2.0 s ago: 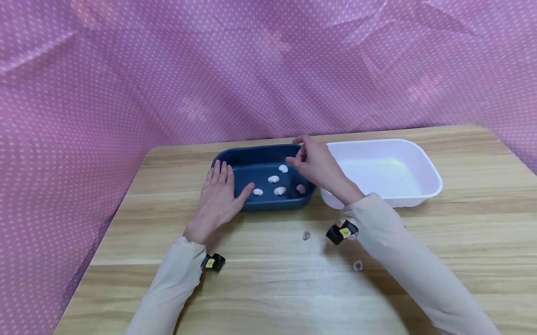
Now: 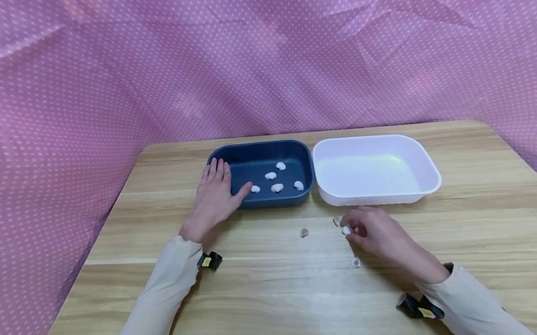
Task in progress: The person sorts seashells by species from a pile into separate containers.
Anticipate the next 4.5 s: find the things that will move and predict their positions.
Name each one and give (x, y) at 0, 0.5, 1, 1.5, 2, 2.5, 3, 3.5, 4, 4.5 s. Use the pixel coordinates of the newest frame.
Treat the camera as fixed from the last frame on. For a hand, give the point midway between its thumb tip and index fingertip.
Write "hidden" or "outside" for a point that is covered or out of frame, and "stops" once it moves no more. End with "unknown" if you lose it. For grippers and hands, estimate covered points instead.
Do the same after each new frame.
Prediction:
white ribbed seashell: (347, 230) (346, 226) (346, 227) (340, 228) (331, 219) (330, 204) (326, 199) (315, 190) (298, 183) (289, 177)
right hand: (340, 230) (340, 227) (341, 230) (335, 230) (328, 222) (327, 207) (322, 203) (311, 194) (294, 185) (284, 180)

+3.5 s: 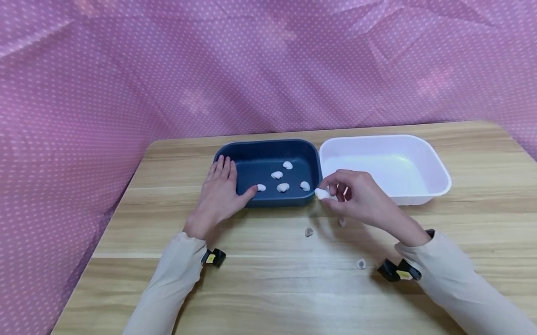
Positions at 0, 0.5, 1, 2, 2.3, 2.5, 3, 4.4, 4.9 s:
white ribbed seashell: (322, 194) (305, 185) (296, 179) (274, 158) (268, 155) (267, 156) (264, 152) (276, 163) (276, 163)
left hand: (241, 174) (240, 173) (230, 163) unknown
right hand: (318, 197) (301, 187) (291, 182) (270, 159) (263, 157) (264, 157) (259, 153) (292, 172) (334, 222)

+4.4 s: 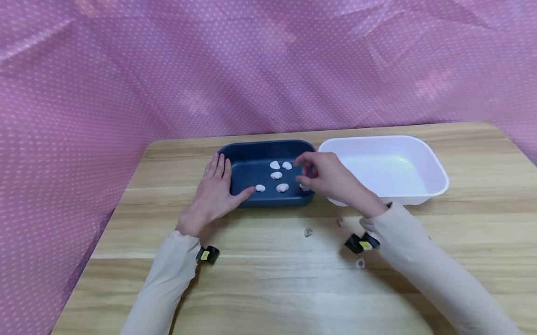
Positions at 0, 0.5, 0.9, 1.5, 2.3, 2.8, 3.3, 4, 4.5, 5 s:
small white-rimmed seashell: (360, 263) (360, 263) (360, 263) (361, 262) (358, 253) (361, 231) (371, 203) (378, 182) (378, 171) (377, 173)
right hand: (292, 175) (333, 224) (348, 253) (356, 262) (353, 254) (358, 234) (368, 207) (373, 184) (373, 172) (373, 174)

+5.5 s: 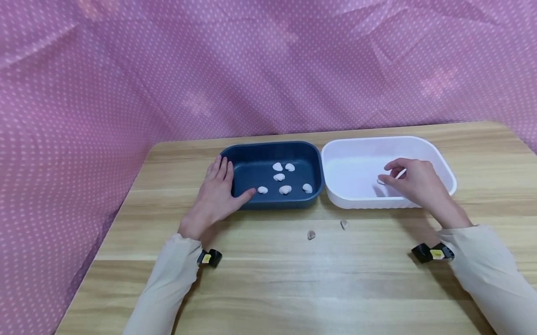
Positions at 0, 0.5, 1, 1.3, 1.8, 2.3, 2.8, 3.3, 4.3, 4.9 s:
right hand: (378, 175) (381, 172) (361, 207) (348, 226) (340, 229) (338, 231) (338, 229) (341, 230) (338, 233) (340, 226)

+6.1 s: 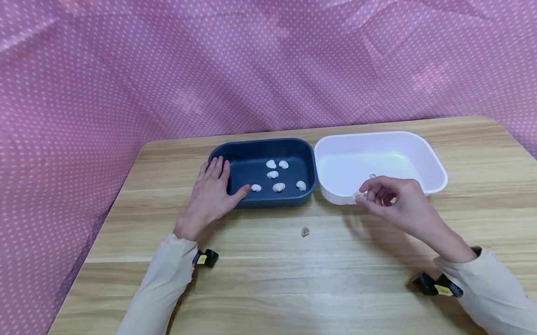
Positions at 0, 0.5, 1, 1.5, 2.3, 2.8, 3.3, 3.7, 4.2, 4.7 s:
small tan seashell: (358, 196) (369, 174) (366, 169) (365, 168) (362, 180) stops
right hand: (356, 200) (365, 177) (363, 170) (361, 168) (362, 171) (361, 168) (326, 204) (307, 229) (303, 231) (301, 230)

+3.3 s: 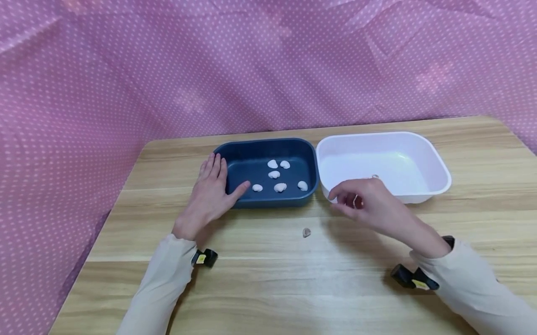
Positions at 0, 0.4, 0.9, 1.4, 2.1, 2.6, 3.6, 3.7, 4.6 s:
small gray-brown seashell: (306, 233) (306, 233) (306, 233) (306, 231) (307, 232) (308, 229) (360, 162) (362, 157) (361, 173)
right hand: (327, 205) (308, 230) (304, 232) (302, 231) (303, 231) (305, 230) (358, 163) (360, 159) (362, 161)

